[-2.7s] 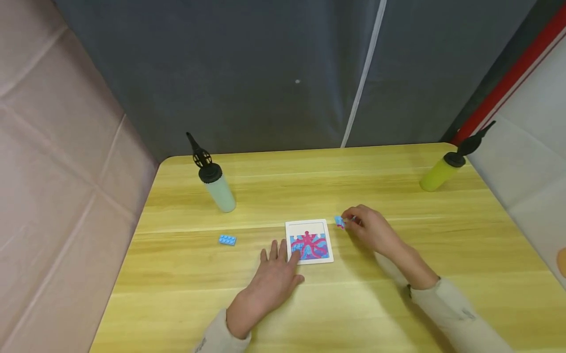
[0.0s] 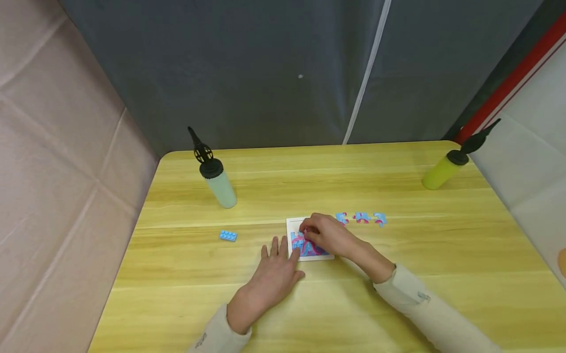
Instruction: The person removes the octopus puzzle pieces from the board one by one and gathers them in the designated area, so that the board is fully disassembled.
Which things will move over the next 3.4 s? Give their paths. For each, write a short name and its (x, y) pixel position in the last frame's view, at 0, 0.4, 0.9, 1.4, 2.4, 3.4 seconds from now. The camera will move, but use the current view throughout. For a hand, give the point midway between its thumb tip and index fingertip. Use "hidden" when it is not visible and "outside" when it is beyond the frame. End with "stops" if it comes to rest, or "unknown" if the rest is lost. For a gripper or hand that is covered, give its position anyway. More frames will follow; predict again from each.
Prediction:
blue puzzle piece with pink tentacle: (297, 237) (298, 236) (303, 234) (309, 233) (322, 234) (335, 234)
right hand: (302, 236) (303, 235) (308, 232) (315, 232) (328, 233) (340, 234)

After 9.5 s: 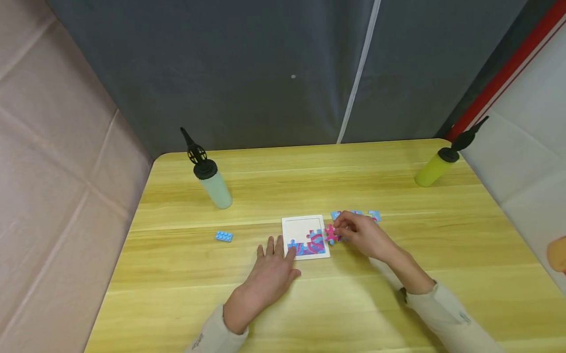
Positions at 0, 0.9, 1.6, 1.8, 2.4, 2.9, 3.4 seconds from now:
mostly pink puzzle piece: (332, 233) (340, 233) (349, 235) (354, 235) (360, 234) (360, 234) hidden
right hand: (337, 233) (346, 233) (357, 233) (362, 232) (368, 231) (366, 232) (352, 231)

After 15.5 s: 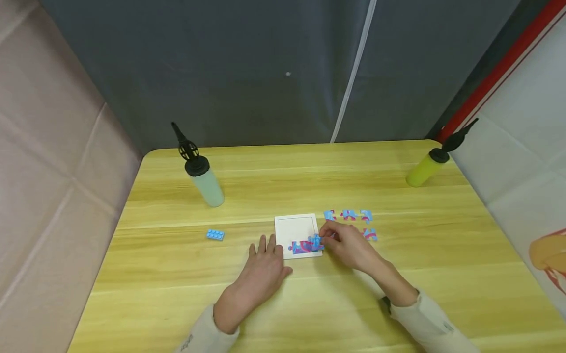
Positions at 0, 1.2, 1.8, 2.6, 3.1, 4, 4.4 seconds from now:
mostly blue corner puzzle piece: (317, 243) (333, 249) (339, 252) (338, 254) hidden hidden hidden
right hand: (323, 242) (337, 247) (343, 250) (337, 246) (317, 242) (302, 247) (299, 251)

